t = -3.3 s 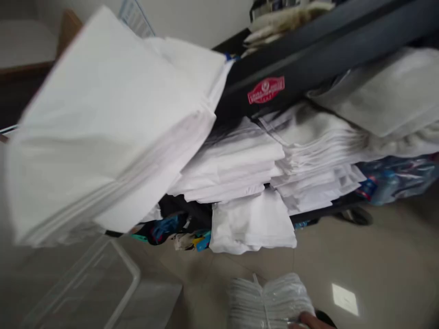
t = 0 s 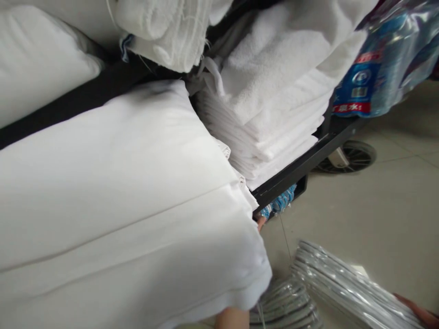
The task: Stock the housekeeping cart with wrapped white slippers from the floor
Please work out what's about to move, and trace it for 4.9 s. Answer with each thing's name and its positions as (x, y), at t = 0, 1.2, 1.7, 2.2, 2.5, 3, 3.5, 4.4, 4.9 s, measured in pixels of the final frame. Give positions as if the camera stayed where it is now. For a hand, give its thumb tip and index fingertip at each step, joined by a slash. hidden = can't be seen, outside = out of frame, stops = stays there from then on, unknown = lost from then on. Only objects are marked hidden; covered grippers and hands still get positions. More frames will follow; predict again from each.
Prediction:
stack of wrapped white slippers: hidden hidden hidden (281, 320) (276, 314) outside (300, 279) (233, 246) (233, 245)

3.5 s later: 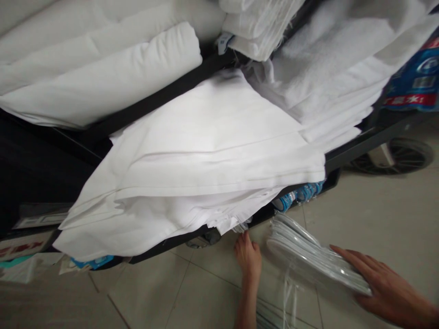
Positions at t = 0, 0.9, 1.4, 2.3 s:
stack of wrapped white slippers: (317, 256) (254, 221) stops
left hand: (253, 248)/(249, 232) (244, 233)/(246, 214) (241, 231)/(243, 219) outside/(278, 319)
right hand: (356, 283)/(329, 246) (260, 216)/(265, 207) (251, 228)/(247, 214) outside

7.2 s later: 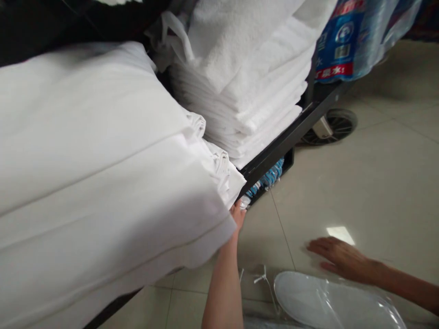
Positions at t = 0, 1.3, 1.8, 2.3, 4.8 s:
wrapped white slippers: (336, 303) hidden hidden (307, 286) (254, 208)

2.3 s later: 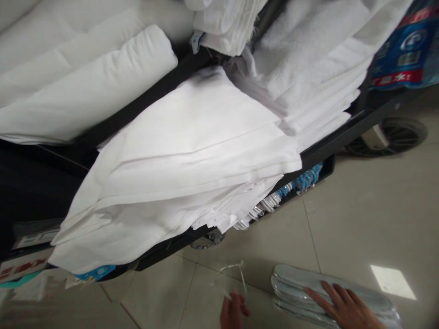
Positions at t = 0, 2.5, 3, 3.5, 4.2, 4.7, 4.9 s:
wrapped white slippers: (333, 292) (284, 204) (295, 218) (289, 206) (290, 201) (311, 227) (314, 216)
left hand: (242, 282)/(247, 293) (271, 202)/(270, 203) unknown
right hand: (345, 301)/(307, 289) (303, 223)/(291, 204) (317, 240)/(303, 216) (317, 212)/(298, 200) (311, 202)/(301, 191) (343, 238)/(324, 218) (344, 234)/(325, 214)

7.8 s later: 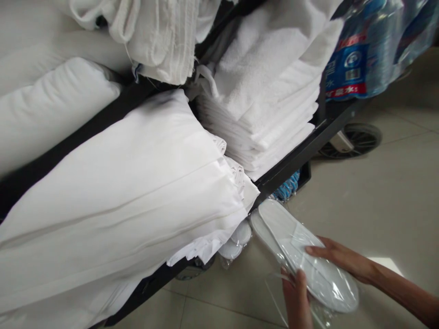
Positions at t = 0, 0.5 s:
wrapped white slippers: (304, 256) (273, 222)
white plastic tie strap: (278, 294) (293, 272)
left hand: (297, 270)/(290, 260) (257, 223)/(256, 220)
right hand: (308, 249)/(294, 244) (275, 214)/(276, 205)

